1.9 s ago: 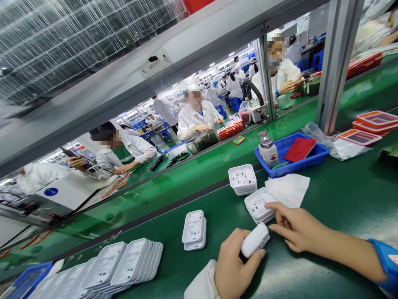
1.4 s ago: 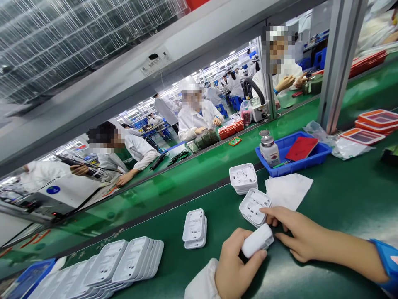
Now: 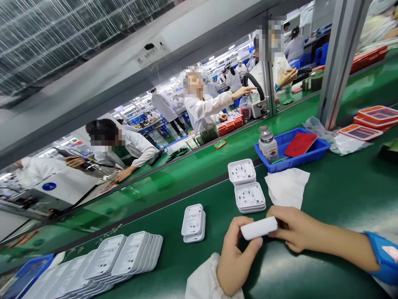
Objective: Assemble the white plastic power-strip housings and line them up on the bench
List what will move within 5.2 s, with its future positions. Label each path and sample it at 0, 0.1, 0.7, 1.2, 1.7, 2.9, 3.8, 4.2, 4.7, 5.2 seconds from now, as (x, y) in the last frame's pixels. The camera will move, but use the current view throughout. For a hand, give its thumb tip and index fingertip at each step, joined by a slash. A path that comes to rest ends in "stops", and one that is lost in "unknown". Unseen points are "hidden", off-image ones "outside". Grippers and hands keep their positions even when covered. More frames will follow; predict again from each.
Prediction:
white plastic housing: (259, 228) (258, 224) (254, 220) (236, 217) (192, 215) (189, 223) stops
white plastic housing: (249, 194) (249, 194) (249, 194) (249, 194) (249, 194) (254, 196) (254, 231) (253, 230) (249, 226) (248, 227)
left hand: (258, 239)/(255, 226) (253, 234)/(249, 222) (255, 231)/(250, 221) (228, 212)/(233, 211) (195, 214)/(189, 213) (235, 230)/(236, 223) (241, 237)/(238, 223) (241, 238)/(236, 219) (241, 238)/(239, 226) (242, 241)/(240, 226)
right hand: (271, 231)/(272, 231) (271, 230)/(273, 229) (273, 232)/(259, 212) (274, 243)/(265, 235) (274, 242)/(267, 237) (271, 211)/(270, 210) (272, 242)/(268, 236) (272, 232)/(269, 233) (274, 235)/(256, 222) (272, 228)/(255, 209)

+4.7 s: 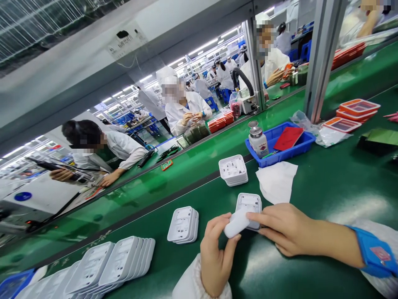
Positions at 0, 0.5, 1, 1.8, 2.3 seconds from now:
white plastic housing: (239, 222) (239, 223) (241, 227) (206, 214) (239, 221)
left hand: (232, 234)/(230, 223) (233, 237)/(230, 223) (234, 241)/(230, 225) (192, 217)/(192, 206) (224, 217)/(235, 207)
right hand: (264, 228)/(246, 217) (262, 222)/(246, 205) (261, 225)/(247, 214) (261, 224)/(256, 224) (254, 232)/(240, 221)

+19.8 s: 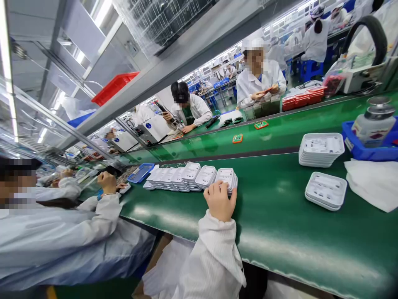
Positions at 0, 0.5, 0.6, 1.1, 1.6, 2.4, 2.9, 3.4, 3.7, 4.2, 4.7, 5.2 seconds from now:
white plastic housing: (326, 189) (326, 189) (326, 189) (326, 189) (323, 185) (332, 180) (338, 183) (339, 187) (338, 185) (345, 188) (339, 184) (334, 189)
left hand: (234, 187)/(230, 186) (230, 185)/(223, 182) (235, 184)/(228, 179) (326, 178)/(325, 172) (330, 199)/(317, 170) (325, 191)/(319, 174) (329, 187)/(323, 174) (333, 190)/(328, 176) (327, 190)/(329, 176) (333, 182)/(333, 178) (320, 180)/(340, 186) (319, 172)/(341, 183)

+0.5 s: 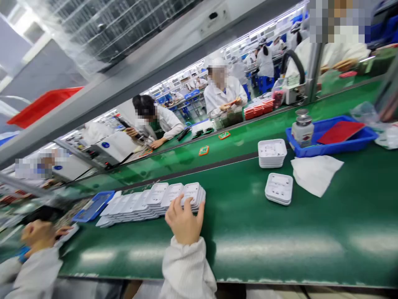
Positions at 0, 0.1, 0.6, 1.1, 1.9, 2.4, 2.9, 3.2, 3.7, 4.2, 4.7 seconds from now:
white plastic housing: (279, 186) (279, 186) (279, 186) (277, 186) (281, 181) (284, 183) (285, 186) (285, 185) (289, 187) (285, 184) (281, 189)
left hand: (200, 203)/(192, 200) (204, 201)/(196, 197) (275, 181)/(273, 176) (282, 197)/(270, 174) (278, 191)/(272, 177) (278, 188)/(273, 177) (281, 191)/(276, 178) (277, 191)/(277, 178) (279, 184)/(281, 179) (272, 183)/(286, 185) (268, 178)/(285, 183)

